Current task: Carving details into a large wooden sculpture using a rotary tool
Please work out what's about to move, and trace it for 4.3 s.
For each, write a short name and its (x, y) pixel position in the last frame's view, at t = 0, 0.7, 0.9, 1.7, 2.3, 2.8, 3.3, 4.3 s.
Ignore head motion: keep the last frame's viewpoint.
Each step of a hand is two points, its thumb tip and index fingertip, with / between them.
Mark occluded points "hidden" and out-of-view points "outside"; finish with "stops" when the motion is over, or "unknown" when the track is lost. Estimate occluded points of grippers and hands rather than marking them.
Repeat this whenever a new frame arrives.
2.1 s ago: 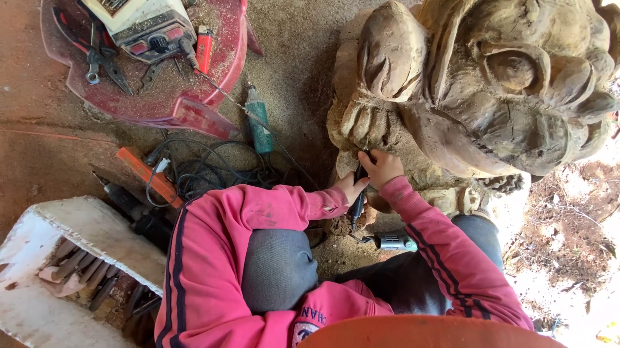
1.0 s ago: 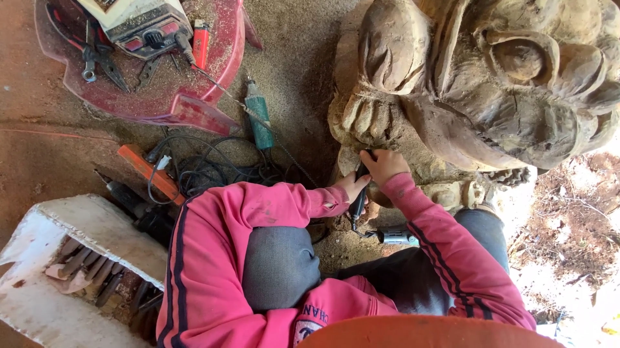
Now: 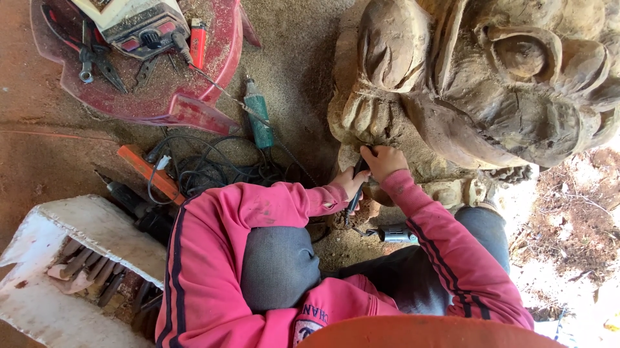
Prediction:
black rotary carving handpiece: (357, 177) (352, 173) (350, 174) (348, 164) (340, 154) (337, 151) (337, 152) (323, 156)
left hand: (369, 172)/(364, 181) (364, 170)/(358, 176) (362, 173)/(355, 179) (356, 168)/(349, 175) (347, 161)/(334, 152) (344, 157)/(333, 152) (343, 160)/(333, 151) (326, 163)/(320, 158)
right hand: (359, 150)/(372, 167) (359, 148)/(370, 168) (358, 149)/(370, 170) (355, 145)/(365, 167) (349, 140)/(348, 152) (349, 138)/(347, 147) (345, 140)/(344, 149) (334, 137)/(329, 141)

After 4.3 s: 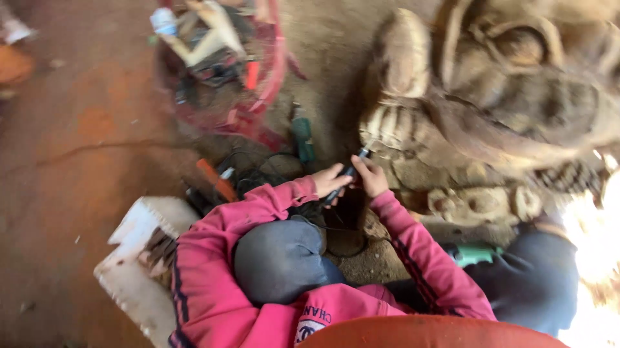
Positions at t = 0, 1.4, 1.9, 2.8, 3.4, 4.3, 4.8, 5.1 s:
black rotary carving handpiece: (346, 174) (333, 183) (350, 175) (386, 212) (372, 175) (360, 155) (367, 161) (363, 164)
left hand: (348, 179)/(345, 177) (225, 64)/(233, 70) (334, 130)/(336, 129) (504, 248)/(489, 240) (358, 201)/(347, 200) (349, 167)/(338, 172) (355, 171)/(345, 173) (354, 182)/(343, 183)
right hand: (354, 156)/(353, 162) (340, 150)/(326, 169) (375, 141)/(355, 155) (359, 227)/(359, 227) (360, 208)/(370, 218) (371, 162)/(383, 140) (402, 166)/(437, 119) (355, 181)/(338, 176)

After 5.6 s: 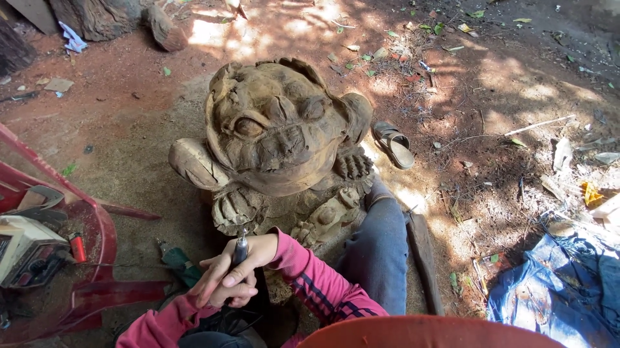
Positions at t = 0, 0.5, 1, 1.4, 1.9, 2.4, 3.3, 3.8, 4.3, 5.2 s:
black rotary carving handpiece: (238, 259) (261, 259) (275, 254) (284, 249) (296, 245) (282, 271) (278, 261) (276, 260) (286, 259) (302, 248)
left hand: (249, 282)/(250, 277) (320, 259)/(307, 255) (256, 279)/(249, 276) (205, 263)/(208, 253) (97, 257)/(103, 265) (86, 269)/(100, 272) (78, 273)/(89, 275) (76, 270)/(83, 276) (182, 259)/(193, 255) (324, 265)/(322, 261)
right hand: (230, 286)/(209, 296) (252, 282)/(237, 284) (297, 275)/(296, 277) (269, 225)/(275, 224) (281, 218)/(289, 218) (268, 254)/(267, 256) (278, 226)/(269, 239) (273, 225)/(268, 240) (277, 226)/(276, 243) (284, 226)/(280, 235)

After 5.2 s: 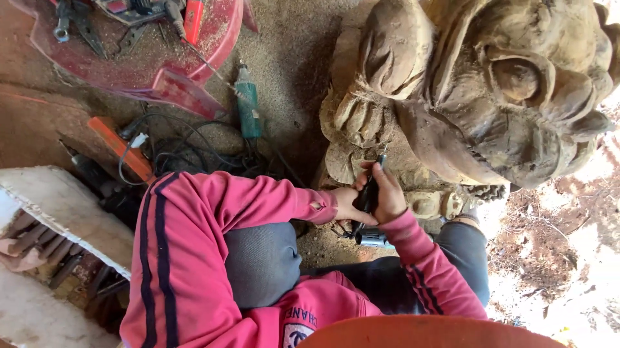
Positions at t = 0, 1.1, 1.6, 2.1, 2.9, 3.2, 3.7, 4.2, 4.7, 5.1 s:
left hand: (374, 225)/(366, 211) (379, 202)/(372, 189) (375, 201)/(370, 190) (374, 201)/(369, 190) (374, 200)/(370, 189) (376, 199)/(370, 188) (373, 200)/(368, 190) stops
right hand: (379, 162)/(364, 163) (367, 159)/(375, 169) stops

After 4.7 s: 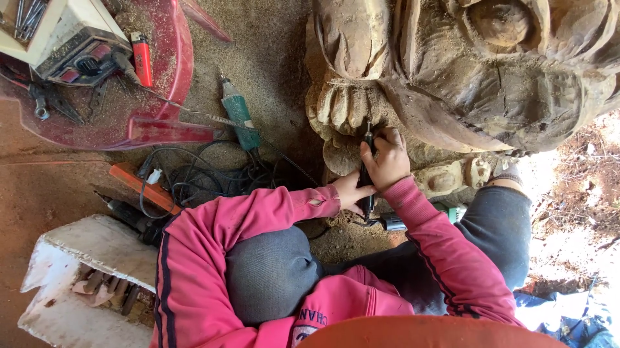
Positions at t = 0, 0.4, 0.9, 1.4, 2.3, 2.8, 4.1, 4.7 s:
black rotary carving handpiece: (366, 173) (365, 173) (365, 170) (365, 175) (351, 177) stops
left hand: (376, 188)/(371, 176) (375, 187)/(370, 175) (376, 182)/(371, 171) (377, 188)/(372, 175) (361, 186)/(353, 177) (359, 186)/(351, 176) (362, 186)/(356, 177) (365, 182)/(357, 173)
right hand: (363, 144)/(374, 152) (361, 143)/(373, 151) (362, 139)/(373, 145) (359, 145)/(372, 151) (348, 142)/(355, 158) stops

